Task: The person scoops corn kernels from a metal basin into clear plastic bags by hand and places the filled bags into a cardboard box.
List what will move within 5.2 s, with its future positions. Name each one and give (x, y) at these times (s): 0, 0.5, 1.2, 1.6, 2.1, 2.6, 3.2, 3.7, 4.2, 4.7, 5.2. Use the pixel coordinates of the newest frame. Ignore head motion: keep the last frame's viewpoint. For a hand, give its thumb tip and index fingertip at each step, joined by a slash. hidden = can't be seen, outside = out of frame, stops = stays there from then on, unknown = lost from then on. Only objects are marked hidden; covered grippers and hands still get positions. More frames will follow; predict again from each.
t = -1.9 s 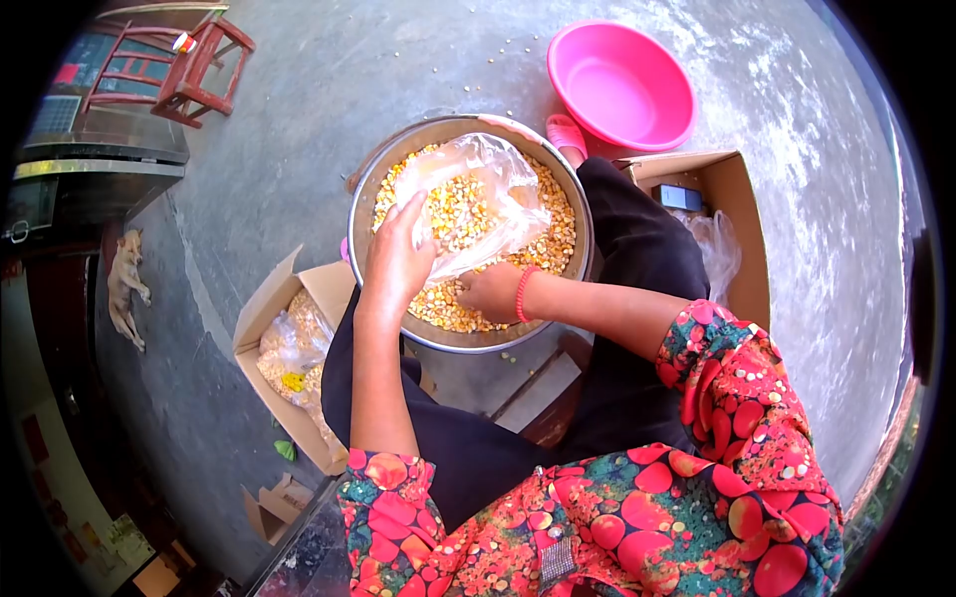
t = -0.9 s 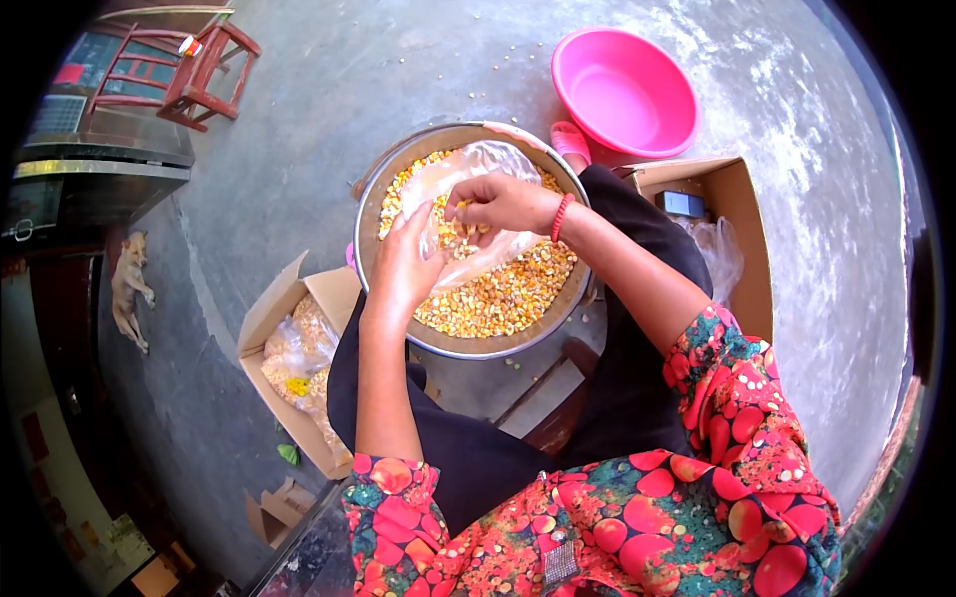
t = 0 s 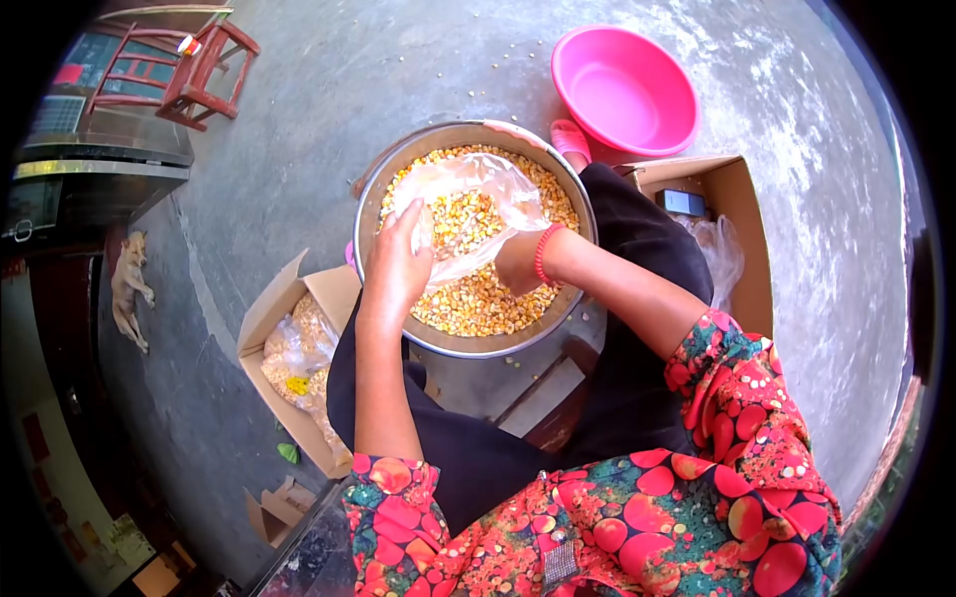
left hand: (426, 247)/(419, 200) (426, 246)/(413, 197) (433, 249)/(416, 198) (438, 255)/(421, 199) (427, 252)/(416, 196) (428, 250)/(419, 197) (433, 255)/(422, 198) (433, 257)/(421, 199) (441, 253)/(430, 205) (431, 245)/(429, 209) (431, 264)/(435, 225)
right hand: (515, 287)/(523, 279) (507, 300)/(504, 299) (492, 322)/(495, 322) (456, 234)/(442, 229) (480, 319)/(461, 322) (503, 318)/(502, 316) (454, 236)/(443, 240) (486, 316)/(476, 324) (491, 309)/(486, 306) (506, 315)/(502, 312) (492, 321)/(490, 326)

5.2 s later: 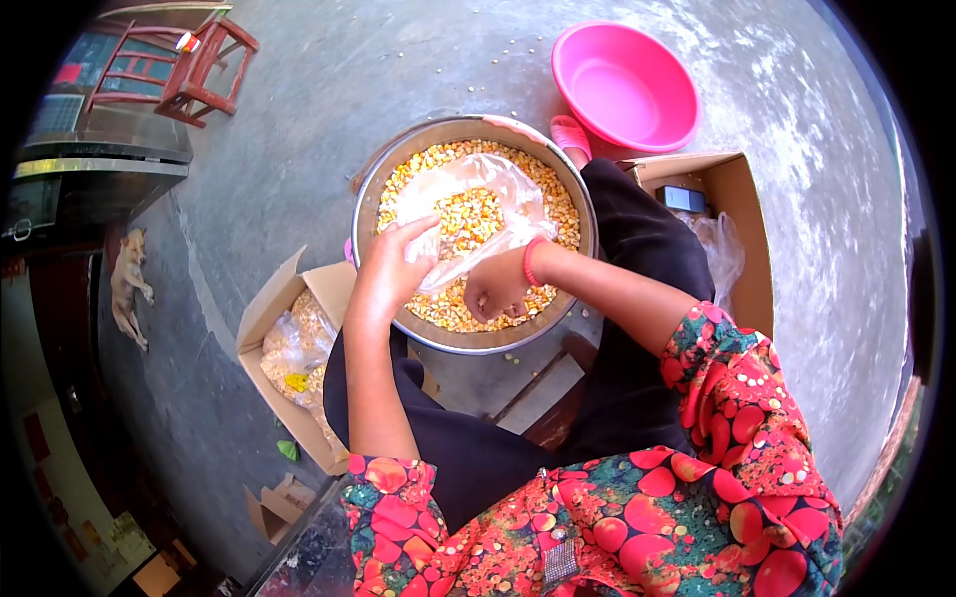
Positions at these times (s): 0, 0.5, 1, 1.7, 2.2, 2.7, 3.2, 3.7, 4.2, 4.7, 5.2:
left hand: (430, 259)/(434, 220) (410, 254)/(415, 206) (408, 252)/(413, 203) (422, 255)/(428, 207) (422, 259)/(424, 208) (424, 256)/(424, 204) (431, 258)/(436, 207) (433, 260)/(439, 211) (430, 260)/(434, 208) (429, 253)/(431, 206) unknown
right hand: (491, 317)/(489, 322) (447, 235)/(426, 224) (495, 292)/(486, 288) (503, 312)/(503, 312) (463, 231)/(453, 227) (489, 301)/(489, 307) (507, 300)/(500, 295) (497, 316)/(496, 311) (466, 232)/(449, 217) (491, 324)/(483, 322) (516, 313)/(500, 305)

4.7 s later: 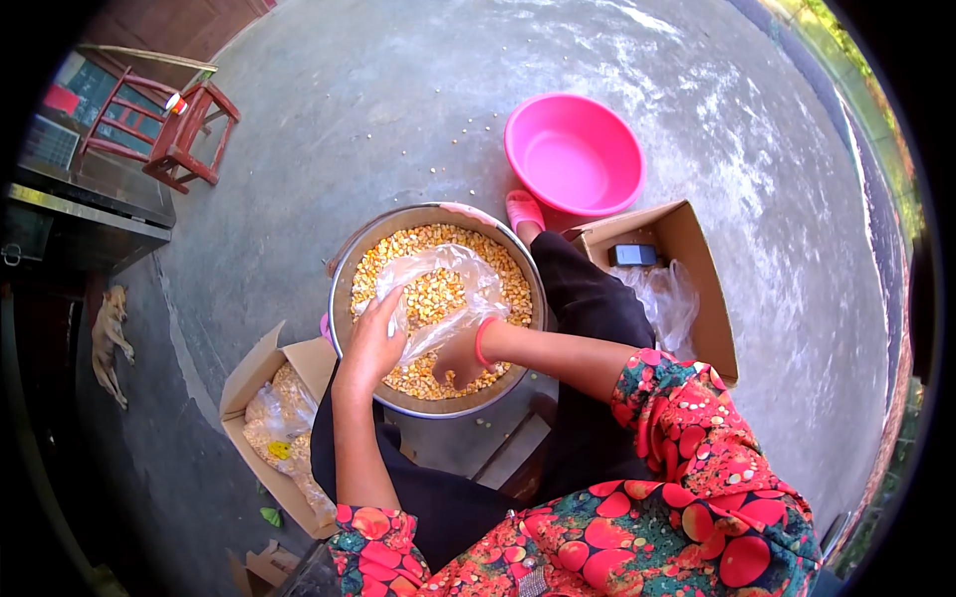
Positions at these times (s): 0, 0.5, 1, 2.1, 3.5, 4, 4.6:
right hand: (457, 390)/(450, 389) (480, 379)/(465, 373) (453, 375)/(444, 377) (458, 371)/(442, 365) (455, 379)/(433, 380) (472, 379)/(463, 376) (424, 326)/(417, 325)

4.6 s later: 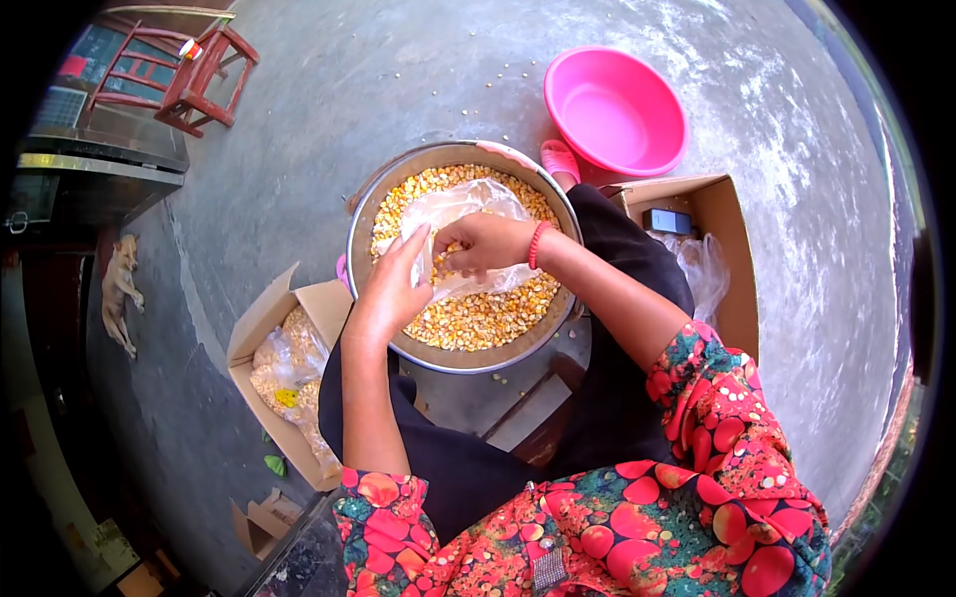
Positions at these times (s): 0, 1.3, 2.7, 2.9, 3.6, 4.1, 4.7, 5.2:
clear plastic bag of corn kernels: (465, 237) (443, 236) (437, 237) (427, 231) (439, 234) (448, 237) (463, 236) (467, 239)
left hand: (420, 282)/(424, 226) (413, 268)/(400, 207) (390, 263)/(362, 205) (384, 249)/(346, 194) (400, 246)/(362, 192) (410, 251)/(376, 192) (423, 257)/(398, 195) (422, 263)/(405, 198)
right hand: (452, 272)/(444, 271) (465, 305)/(456, 304) (482, 333)/(479, 337) (484, 307)/(477, 302) (465, 334)/(465, 337) (451, 225)/(440, 208) (462, 328)/(440, 312) (466, 341)/(457, 324)

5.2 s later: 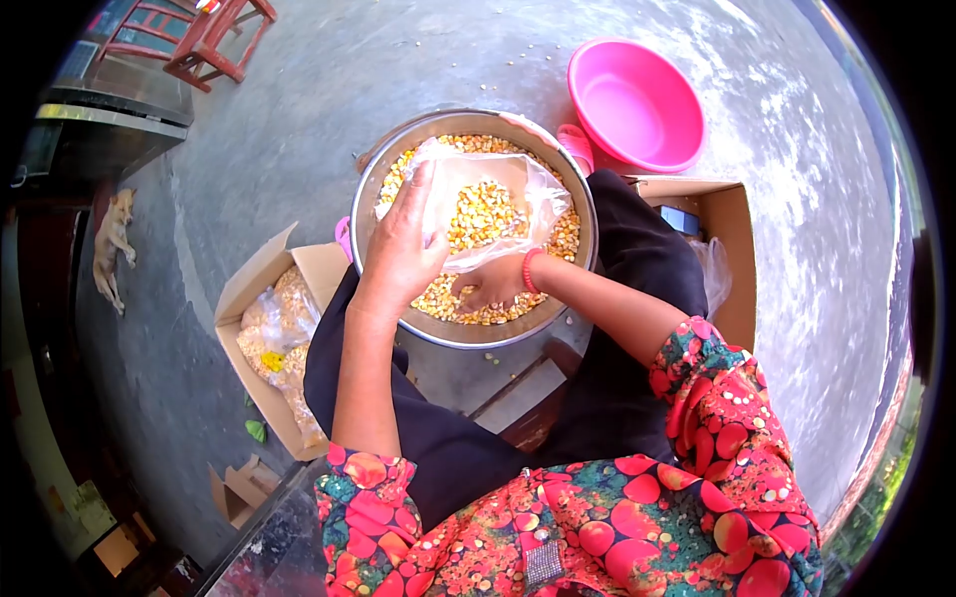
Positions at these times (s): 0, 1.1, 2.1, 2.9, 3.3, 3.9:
clear plastic bag of corn kernels: (485, 206) (465, 203) (481, 205) (485, 206) (471, 209) (447, 196)
left hand: (434, 227)/(425, 156) (415, 225)/(401, 154) (425, 218)/(422, 153) (428, 228)/(420, 158) (430, 232)/(420, 156) (376, 207)/(368, 152)
right hand: (468, 314)/(459, 296) (510, 229)/(512, 221) (475, 296)/(450, 286) (462, 313)/(464, 312) (456, 238)/(454, 241) (517, 222)/(517, 222)

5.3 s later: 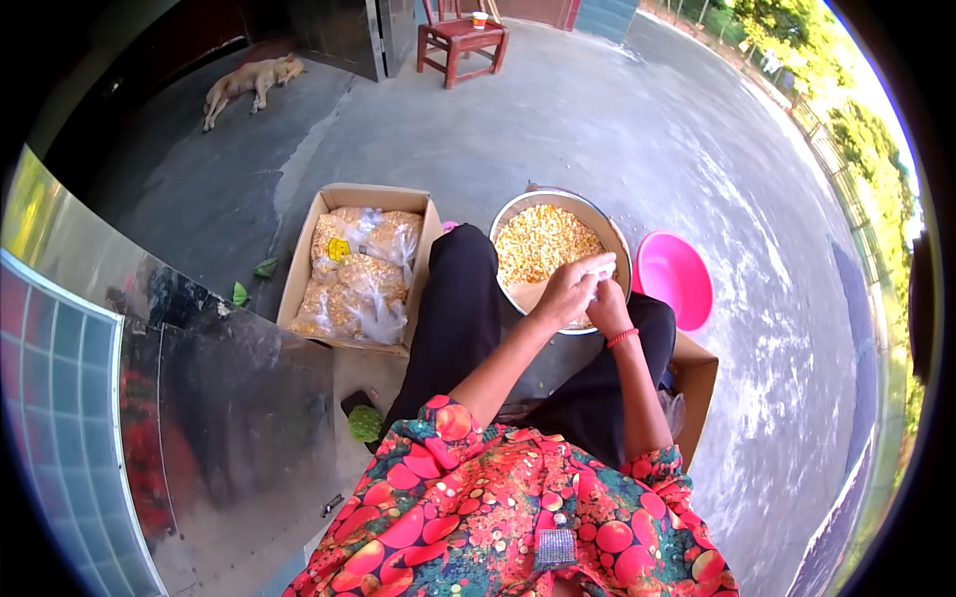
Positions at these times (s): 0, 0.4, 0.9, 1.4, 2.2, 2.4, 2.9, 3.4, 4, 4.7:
clear plastic bag of corn kernels: (565, 293) (572, 259) (533, 271) (517, 257) (524, 269) (539, 290) (540, 303) (528, 284) (415, 196) (310, 266)
left hand: (596, 272)/(610, 255) (576, 303)/(542, 233) (576, 277)/(545, 231) (560, 266)/(562, 254) (549, 261)/(561, 278) (551, 261)/(559, 283) (565, 264)/(563, 293) (543, 256)/(547, 274) (417, 147)/(443, 169) (322, 256)/(314, 254)
right hand: (582, 293)/(581, 284) (600, 241)/(597, 237) (549, 288)/(555, 290) (578, 237)/(579, 218) (574, 299)/(562, 291) (593, 297)/(570, 294) (566, 296)/(526, 305) (575, 296)/(557, 293) (577, 298)/(560, 303) (559, 307)/(550, 307)

